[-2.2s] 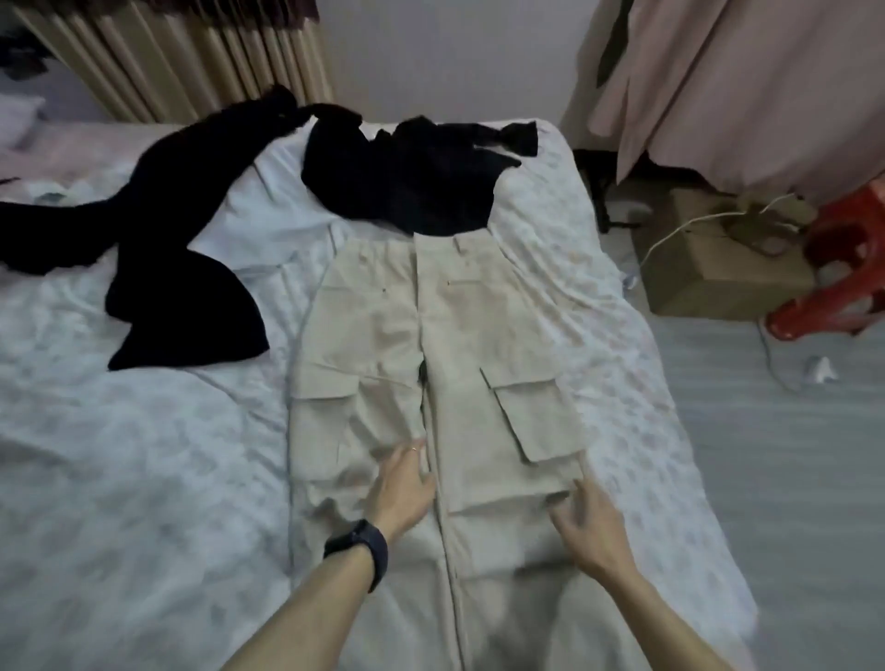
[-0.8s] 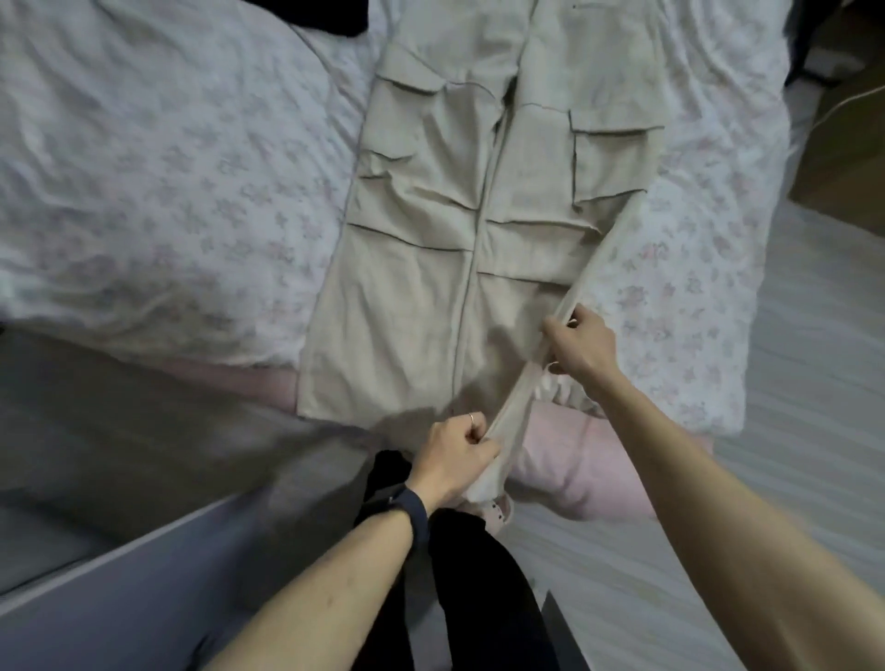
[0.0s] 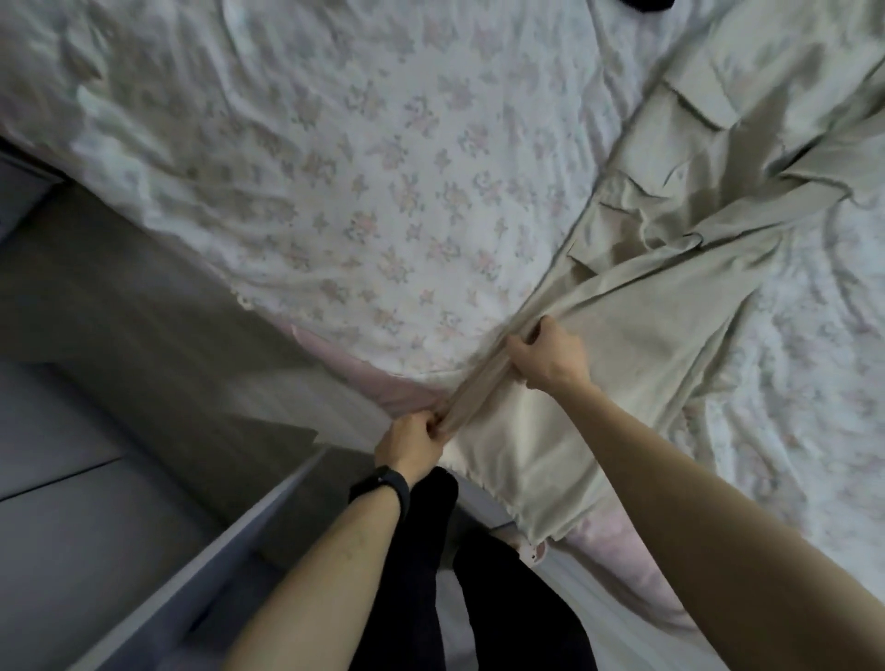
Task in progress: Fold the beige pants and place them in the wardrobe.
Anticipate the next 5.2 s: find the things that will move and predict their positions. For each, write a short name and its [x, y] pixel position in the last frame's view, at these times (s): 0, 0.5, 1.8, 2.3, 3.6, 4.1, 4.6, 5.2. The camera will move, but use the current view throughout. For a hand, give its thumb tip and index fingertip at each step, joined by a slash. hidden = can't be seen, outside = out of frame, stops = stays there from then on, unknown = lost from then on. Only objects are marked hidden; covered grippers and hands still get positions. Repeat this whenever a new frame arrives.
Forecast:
beige cargo pants: [671, 242] [652, 269] [628, 257] [614, 226] [583, 237] [603, 241] [628, 248] [648, 253]
left hand: [446, 429]/[440, 430] [603, 305]/[584, 277] [708, 63]/[683, 41] outside [789, 88]/[805, 59] [585, 287]/[566, 262] [509, 362]/[493, 349] [471, 469]/[452, 460]
right hand: [512, 332]/[527, 345] [748, 222]/[738, 261] outside outside [823, 167]/[811, 183] [686, 313]/[685, 338] [649, 406]/[640, 430] [649, 571]/[635, 605]

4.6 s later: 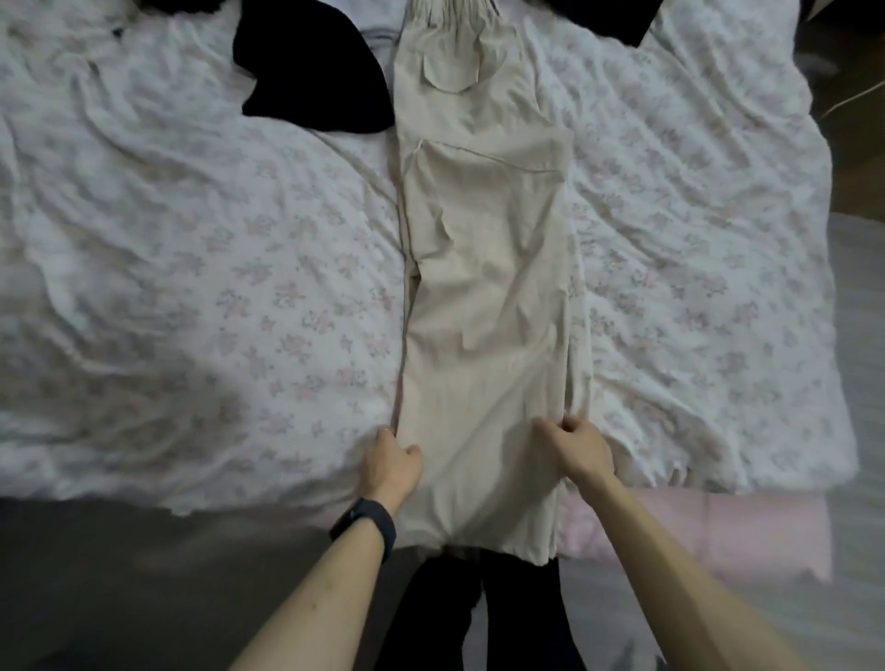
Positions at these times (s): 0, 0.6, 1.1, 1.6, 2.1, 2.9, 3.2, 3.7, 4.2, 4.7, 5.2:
beige cargo pants: [487, 284] [496, 317] [551, 413] [572, 553] [518, 333] [479, 207] [479, 201] [474, 232] [484, 230] [484, 229] [488, 253]
left hand: [413, 446]/[398, 440] [401, 570]/[386, 570] outside/[402, 665] outside [379, 264]/[370, 325] [400, 82]/[392, 111] [439, 125]/[416, 93] [444, 205]/[436, 172] [452, 323]/[429, 291] [428, 342]/[420, 359] [411, 364]/[409, 376]
right hand: [538, 420]/[545, 442] [590, 574]/[596, 612] outside outside [679, 240]/[678, 298] [537, 58]/[548, 95] [516, 107]/[540, 94] [496, 221]/[517, 191] [553, 317]/[584, 291] [573, 331]/[602, 357] [577, 351]/[580, 371]

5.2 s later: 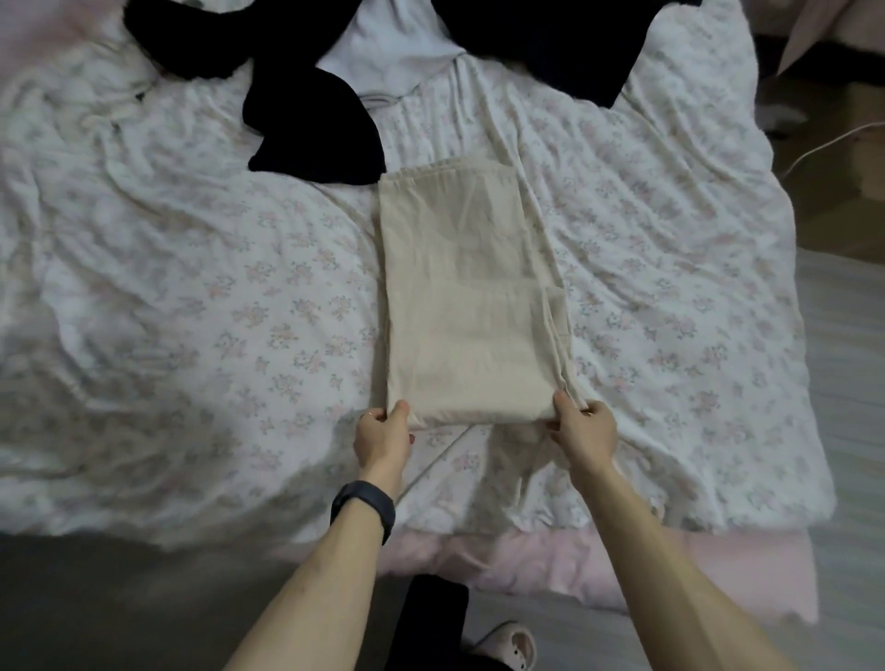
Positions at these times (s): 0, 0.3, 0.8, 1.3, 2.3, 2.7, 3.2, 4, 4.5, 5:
beige cargo pants: [473, 297] [488, 434] [477, 427] [469, 369] [467, 371] [478, 371] [520, 352] [530, 350] [539, 359] [508, 364]
left hand: [399, 403]/[397, 414] [403, 547]/[383, 554] [390, 433]/[393, 447] [383, 303]/[379, 330] [463, 337]/[459, 322] [472, 312]/[459, 298] [456, 334]/[453, 348] [464, 335]/[458, 289] [488, 353]/[471, 300] [417, 417]/[355, 329]
right hand: [558, 392]/[561, 411] [603, 560]/[614, 564] [574, 401]/[585, 401] [530, 292]/[536, 309] [481, 369]/[498, 336] [498, 421]/[525, 455] [595, 330]/[612, 332] [588, 368]/[617, 327] [594, 377]/[613, 333] [583, 339]/[574, 249]

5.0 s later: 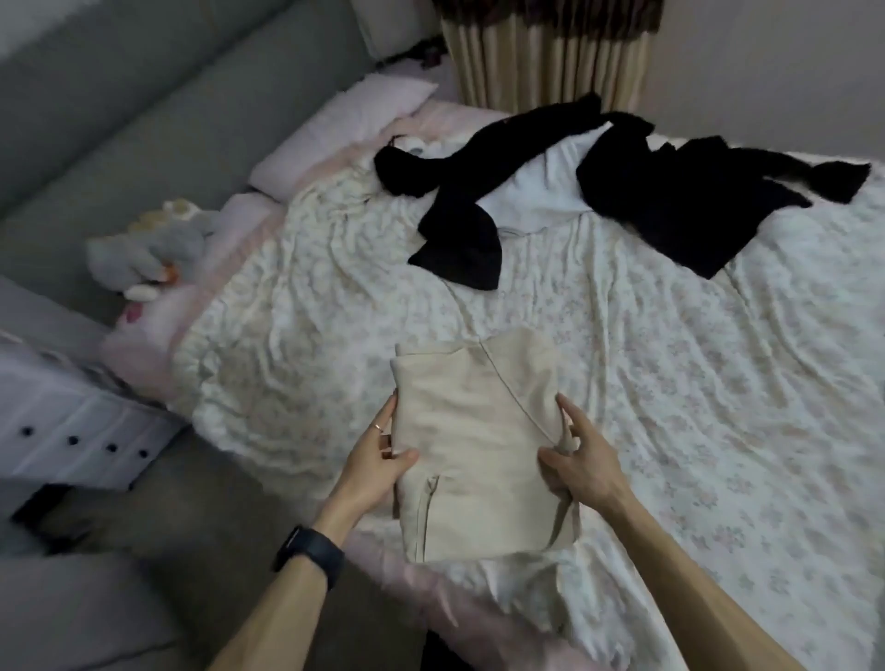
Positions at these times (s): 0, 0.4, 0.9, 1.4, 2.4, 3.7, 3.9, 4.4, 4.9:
beige cargo pants: [481, 445] [179, 473] hidden hidden hidden hidden hidden hidden hidden
left hand: [415, 455]/[398, 392] [25, 577]/outside unknown
right hand: [540, 450]/[556, 388] [280, 437]/[246, 343] unknown

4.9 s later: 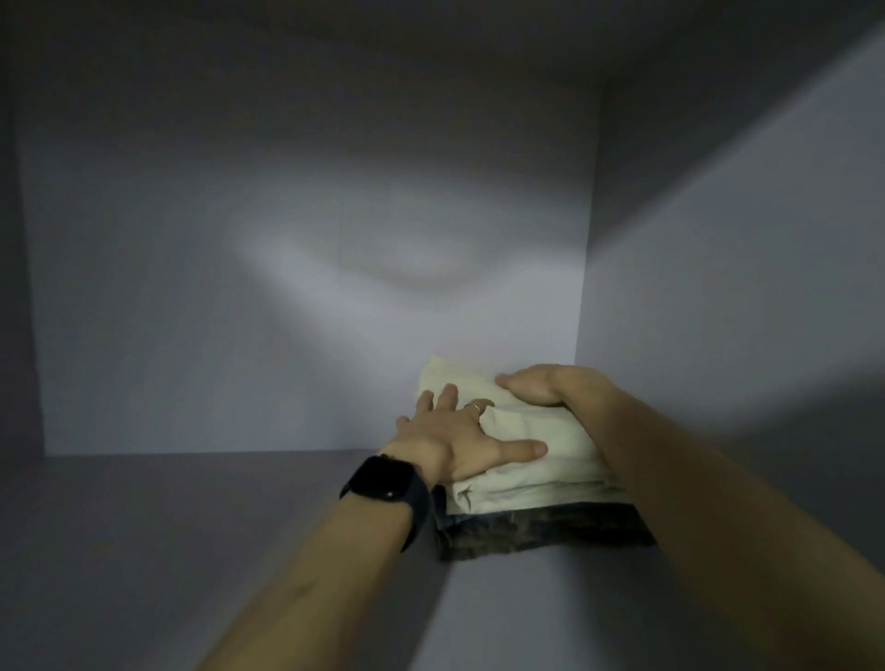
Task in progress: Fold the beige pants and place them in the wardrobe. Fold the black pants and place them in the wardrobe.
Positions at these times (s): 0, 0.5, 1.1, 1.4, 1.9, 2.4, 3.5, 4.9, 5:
beige cargo pants: [526, 436] [522, 436] [524, 410] [524, 410] hidden hidden hidden hidden hidden
left hand: [542, 448]/[485, 397] [537, 445]/[483, 401] [625, 590]/[603, 500] unknown
right hand: [497, 372]/[514, 378] [546, 398]/[547, 401] outside/[854, 605] unknown

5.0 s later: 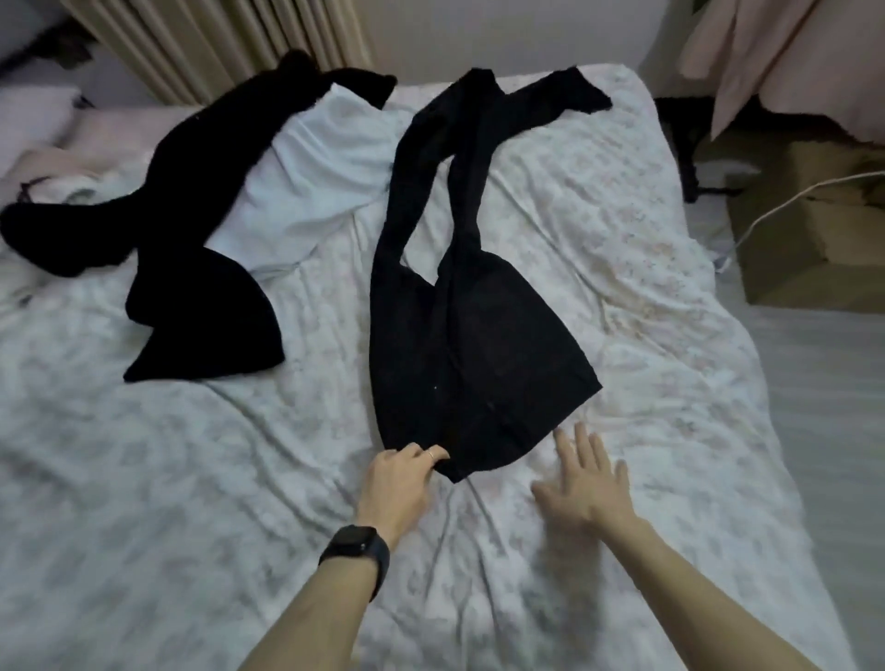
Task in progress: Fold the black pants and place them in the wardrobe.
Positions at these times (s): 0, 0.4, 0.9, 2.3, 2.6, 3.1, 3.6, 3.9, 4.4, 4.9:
black pants with tags: [456, 284] [443, 331] [442, 344] hidden hidden hidden hidden hidden hidden [505, 536]
left hand: [423, 468]/[446, 451] [412, 580]/[423, 524] [406, 569]/[409, 552] unknown
right hand: [534, 474]/[561, 422] [565, 497]/[594, 453] [592, 463]/[598, 474] unknown

